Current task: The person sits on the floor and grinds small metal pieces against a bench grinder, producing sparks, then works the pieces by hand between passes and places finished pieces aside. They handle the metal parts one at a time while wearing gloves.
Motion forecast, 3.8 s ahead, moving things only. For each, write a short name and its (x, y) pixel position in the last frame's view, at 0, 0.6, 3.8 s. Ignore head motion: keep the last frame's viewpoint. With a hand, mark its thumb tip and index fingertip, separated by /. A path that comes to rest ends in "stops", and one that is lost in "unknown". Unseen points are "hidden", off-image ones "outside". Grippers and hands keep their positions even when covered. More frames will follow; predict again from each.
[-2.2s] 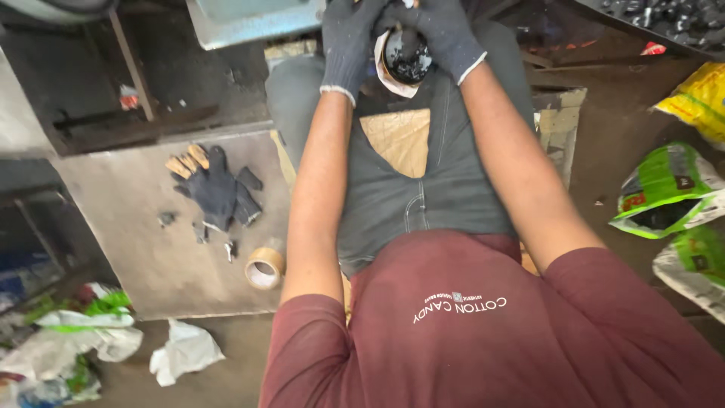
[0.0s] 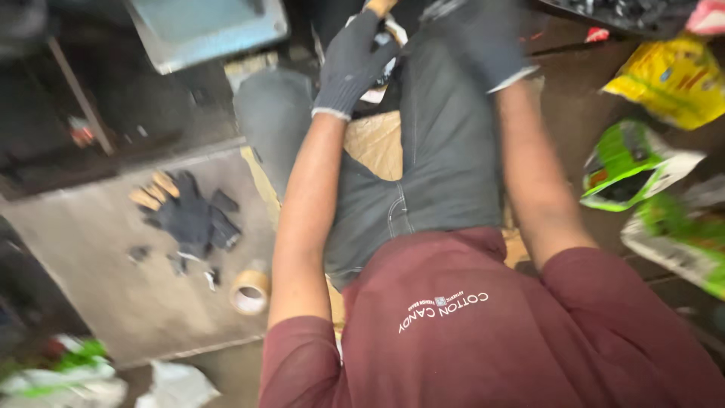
small metal piece: (436, 11) (380, 23) (365, 8)
left hand: (392, 43)/(378, 28) (374, 38)/(378, 29) (340, 5)/(339, 3)
right hand: (451, 13)/outside (373, 36)/(370, 7) (360, 14)/(362, 11)

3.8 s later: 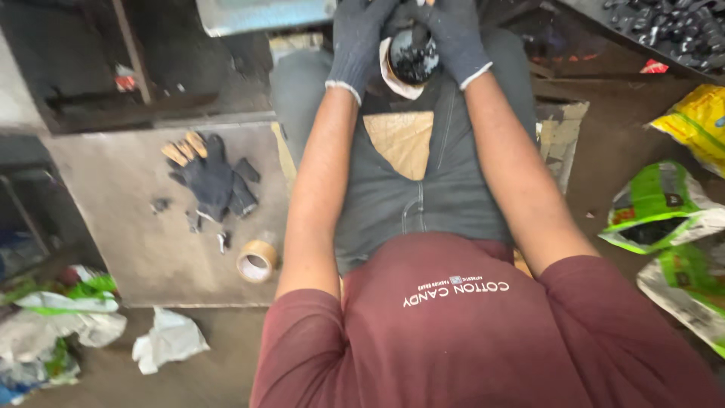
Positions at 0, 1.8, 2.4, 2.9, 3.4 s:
left hand: outside (410, 19)/(401, 17) (438, 50)/(431, 46) (445, 56)/(445, 44) (419, 35)/(424, 35)

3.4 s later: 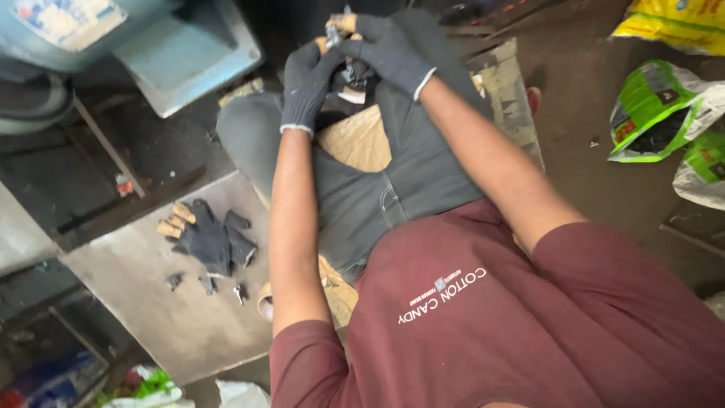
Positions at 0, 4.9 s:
left hand: (334, 49)/(340, 46) (359, 52)/(354, 51)

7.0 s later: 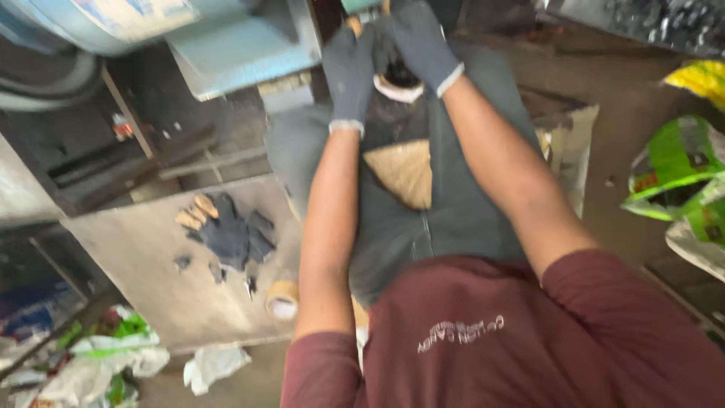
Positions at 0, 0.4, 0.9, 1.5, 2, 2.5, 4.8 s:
small metal piece: (368, 15) (374, 18) (393, 7) (385, 21) (374, 16) hidden hidden
left hand: (370, 34)/(374, 42) (373, 22)/(366, 41) (383, 23)/(381, 21) (370, 38)/(364, 18) (365, 20)/(367, 20) (376, 20)/(380, 27) (435, 83)/(428, 39)
right hand: (382, 20)/(374, 24) (382, 21)/(383, 22) (398, 10)/(397, 14) (389, 30)/(398, 15) unknown

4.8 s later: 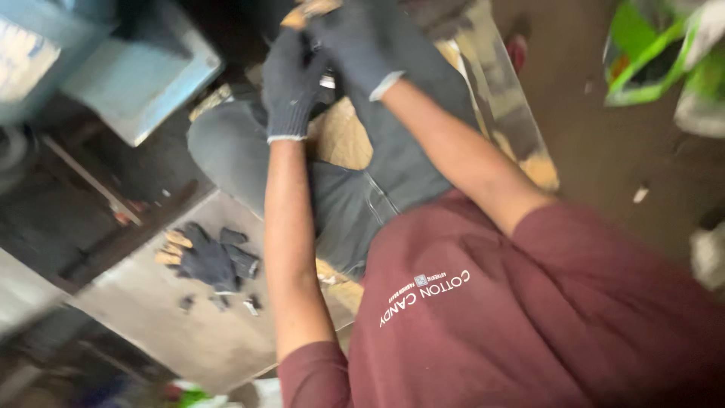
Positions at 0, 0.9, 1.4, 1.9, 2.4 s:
small metal piece: hidden (288, 29) (251, 22) hidden hidden
left hand: (325, 45)/(299, 7) (288, 54)/(291, 41) (254, 33)/(252, 35) (255, 20)/(255, 27) (260, 14)/(269, 30)

